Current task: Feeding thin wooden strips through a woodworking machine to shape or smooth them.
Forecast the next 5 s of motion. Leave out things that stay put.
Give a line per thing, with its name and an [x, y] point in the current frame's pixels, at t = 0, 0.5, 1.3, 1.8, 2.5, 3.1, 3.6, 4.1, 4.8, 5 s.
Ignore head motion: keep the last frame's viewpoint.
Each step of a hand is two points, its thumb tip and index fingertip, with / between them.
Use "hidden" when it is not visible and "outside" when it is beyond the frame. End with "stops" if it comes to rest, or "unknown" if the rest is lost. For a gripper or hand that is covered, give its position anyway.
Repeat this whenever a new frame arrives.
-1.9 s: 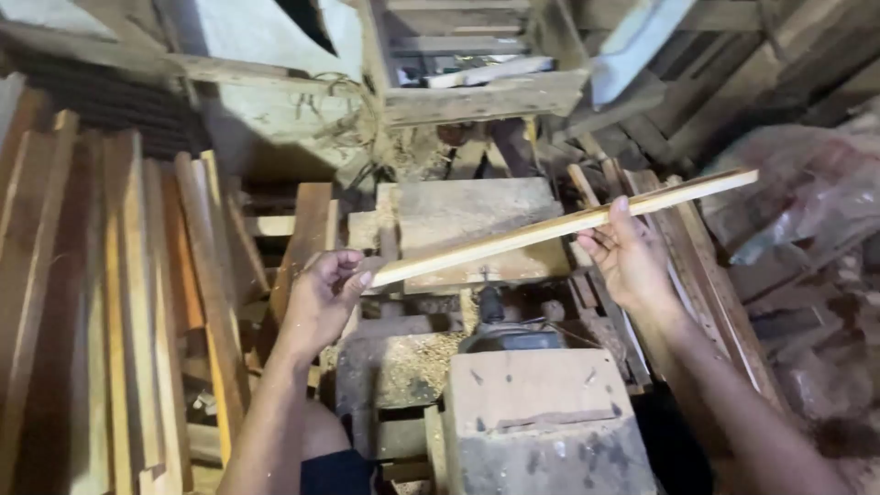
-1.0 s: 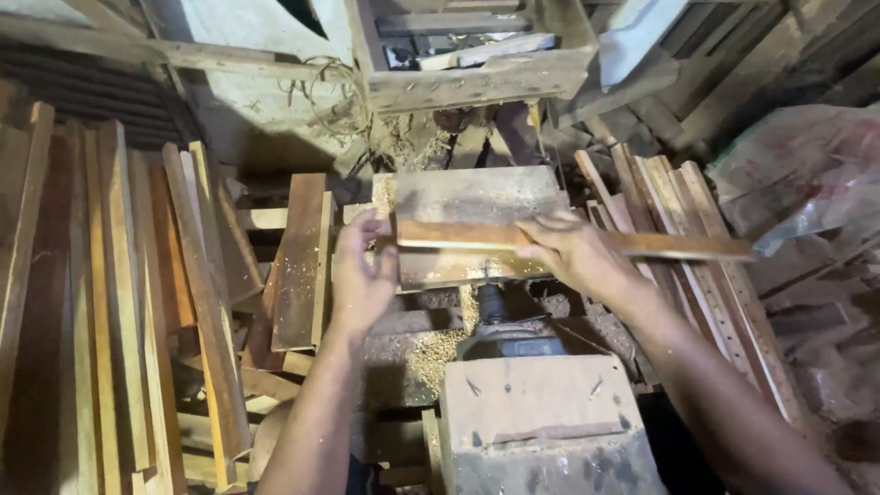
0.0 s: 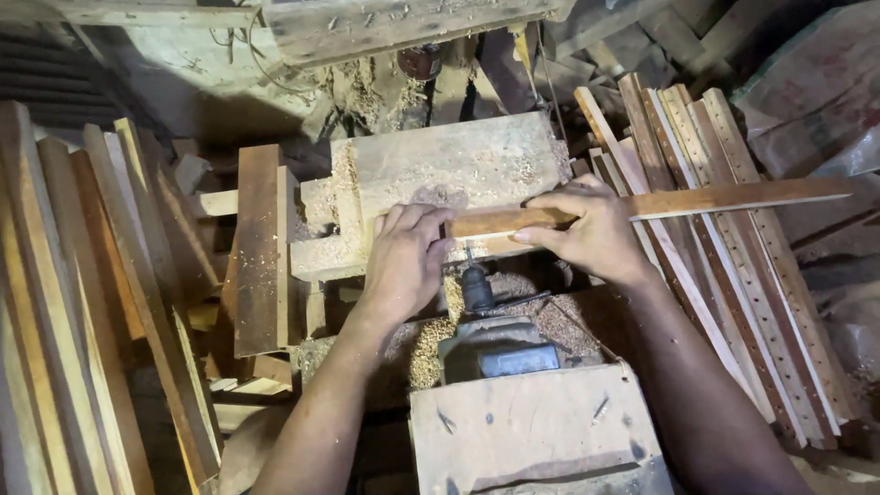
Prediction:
reddish-brown wooden strip: [641, 206] [637, 211] [625, 213] [613, 215] [600, 221] [585, 214] [574, 215] [559, 220] [548, 221] [549, 225]
left hand: [448, 246]/[454, 220] [448, 247]/[455, 227] [443, 248]/[439, 227] [434, 250]/[432, 224] [417, 260]/[419, 234] [429, 255]/[423, 229] [420, 250]/[415, 224] [406, 255]/[403, 233] [437, 253]/[423, 225] [434, 256]/[425, 234]
right hand: [524, 240]/[535, 212] [526, 244]/[537, 216] [505, 242]/[515, 215] [514, 237]/[519, 206] [525, 250]/[539, 221] [502, 240]/[513, 214] [504, 237]/[516, 208] [524, 244]/[537, 214] [506, 240]/[516, 215] [503, 247]/[515, 220]

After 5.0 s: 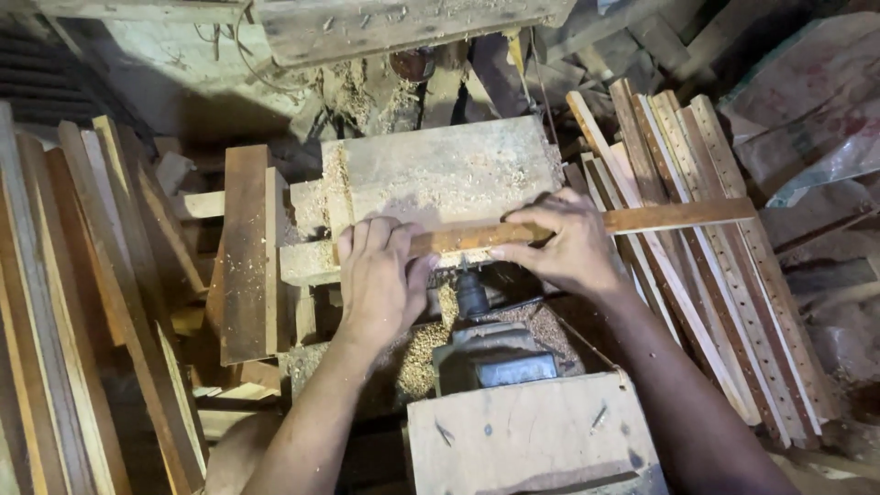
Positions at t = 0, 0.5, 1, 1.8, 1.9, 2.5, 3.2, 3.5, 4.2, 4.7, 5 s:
reddish-brown wooden strip: [543, 230] [522, 226] [522, 229] [504, 236] [493, 229] [480, 235] [459, 238] [454, 233] [440, 237] [416, 239] [418, 240]
left hand: [428, 260]/[419, 237] [406, 255]/[395, 231] [408, 261]/[402, 234] [429, 264]/[418, 233] [420, 258]/[412, 230] [404, 262]/[398, 239] [427, 261]/[419, 234] [423, 261]/[416, 233] [414, 263]/[410, 233] [428, 259]/[416, 230] [428, 262]/[418, 232]
right hand: [498, 251]/[509, 224] [521, 246]/[533, 216] [521, 249]/[537, 222] [500, 252]/[514, 224] [505, 246]/[518, 217] [518, 254]/[534, 226] [495, 250]/[511, 222] [504, 248]/[514, 217] [512, 247]/[528, 221] [492, 247]/[505, 220] [494, 252]/[508, 223]

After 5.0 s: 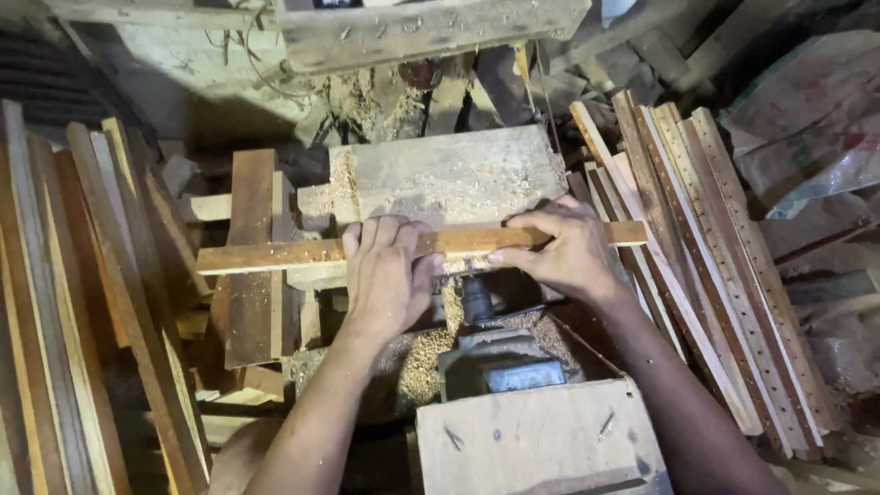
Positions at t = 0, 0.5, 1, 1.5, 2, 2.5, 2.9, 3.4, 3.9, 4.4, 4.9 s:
reddish-brown wooden strip: [424, 245] [399, 244] [383, 242] [374, 248] [358, 246] [350, 253] [334, 248] [329, 258] [315, 257] [310, 262] [292, 254]
left hand: [434, 266]/[424, 237] [431, 264]/[425, 235] [415, 260]/[410, 230] [432, 262]/[423, 235] [414, 262]/[407, 231] [431, 266]/[424, 238] [411, 262]/[406, 230] [426, 266]/[420, 238] [430, 271]/[424, 234] [438, 267]/[430, 240] [437, 262]/[433, 232]
right hand: [499, 257]/[513, 230] [510, 253]/[525, 225] [513, 248]/[525, 219] [505, 252]/[519, 223] [518, 248]/[528, 219] [504, 256]/[516, 225] [512, 244]/[518, 213] [505, 252]/[512, 223] [508, 252]/[514, 222] [506, 256]/[510, 228] [497, 254]/[500, 224]

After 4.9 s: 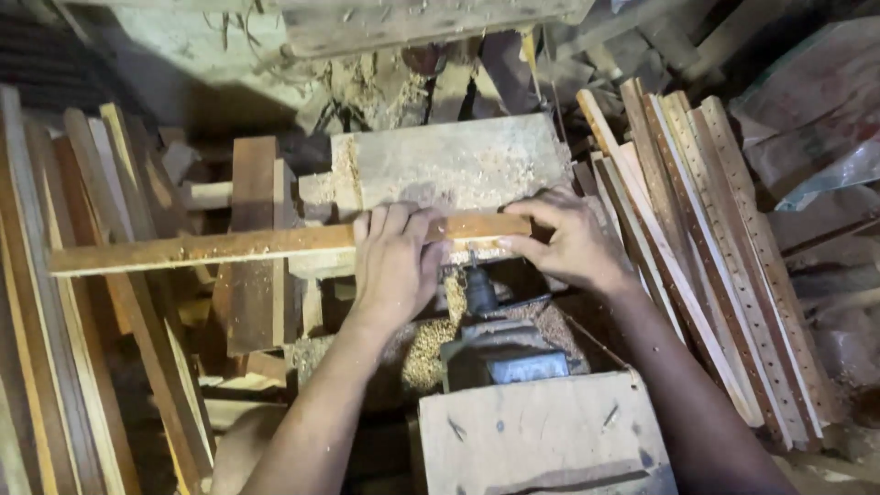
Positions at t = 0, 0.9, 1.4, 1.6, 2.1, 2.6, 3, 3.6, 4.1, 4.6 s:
reddish-brown wooden strip: [294, 243] [272, 246] [268, 257] [265, 259] [245, 249] [248, 257] [263, 249] [432, 225] [761, 221] [787, 245]
left hand: [441, 252]/[437, 222] [444, 254]/[439, 219] [443, 259]/[432, 229] [442, 260]/[434, 231] [442, 252]/[434, 221] [442, 256]/[436, 229] [436, 247]/[430, 211] [471, 255]/[491, 232] [718, 264]/[735, 232] [719, 252]/[707, 221]
right hand: [501, 245]/[505, 215] [497, 242]/[494, 214] [497, 245]/[493, 217] [499, 250]/[498, 222] [490, 240]/[482, 213] [490, 249]/[482, 220] [491, 231]/[483, 203] [595, 295]/[596, 259] [782, 346]/[792, 336] [773, 309]/[788, 300]

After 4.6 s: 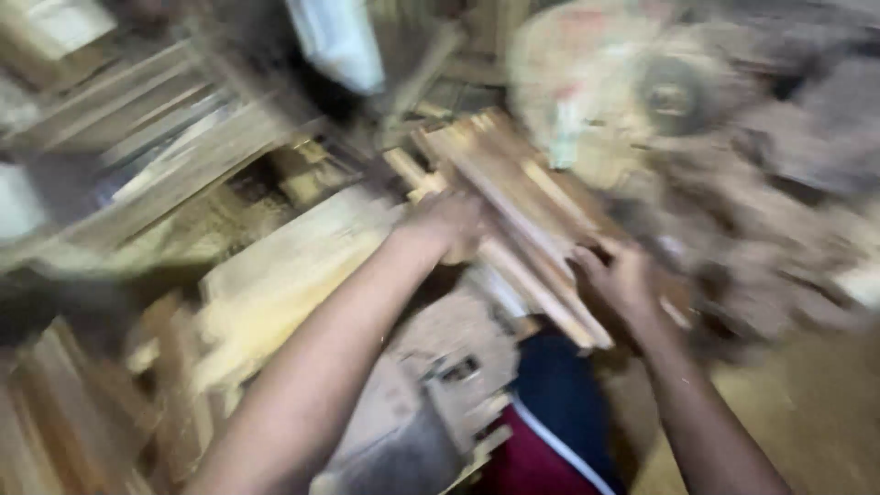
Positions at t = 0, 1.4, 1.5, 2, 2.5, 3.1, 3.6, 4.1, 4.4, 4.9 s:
pale wooden strip with a brown side: hidden [72, 475] [58, 456] [96, 391] [297, 297] [242, 279] [321, 269] [378, 247] [394, 242] [417, 234]
left hand: [484, 235]/[477, 214] outside outside/[140, 485] [61, 413]/[50, 402] [145, 376]/[113, 364] [93, 405]/[88, 405] [191, 372]/[171, 356] [285, 329]/[273, 311] [283, 332]/[282, 314] [310, 324]/[306, 303]
right hand: [572, 250]/[581, 238] outside/[94, 459] [44, 477]/[77, 461] [175, 377]/[154, 355] [347, 295]/[331, 271] [328, 217]/[353, 247] [382, 234]/[377, 229] [355, 276]/[340, 250] [360, 287]/[347, 264] [359, 295]/[351, 274]

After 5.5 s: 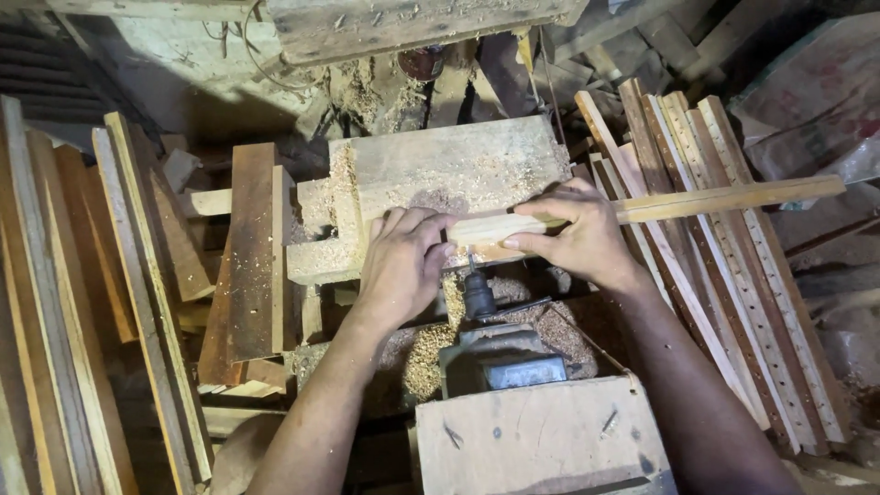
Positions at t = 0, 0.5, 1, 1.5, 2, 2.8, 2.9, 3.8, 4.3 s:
pale wooden strip with a brown side: [641, 209] [641, 208] [638, 209] [638, 211] [624, 218] [611, 216] [602, 214] [602, 214] [588, 222]
left hand: [447, 253]/[452, 226] [446, 253]/[452, 227] [449, 252]/[453, 230] [446, 252]/[454, 233] [442, 256]/[443, 231] [418, 253]/[424, 229] [415, 258]/[420, 229] [426, 252]/[437, 228] [430, 261]/[425, 235]
right hand: [514, 244]/[521, 215] [514, 243]/[522, 214] [514, 246]/[521, 217] [514, 247]/[520, 218] [496, 246]/[500, 220] [506, 244]/[509, 206] [523, 247]/[529, 214] [511, 240]/[520, 212] [496, 248]/[506, 220]

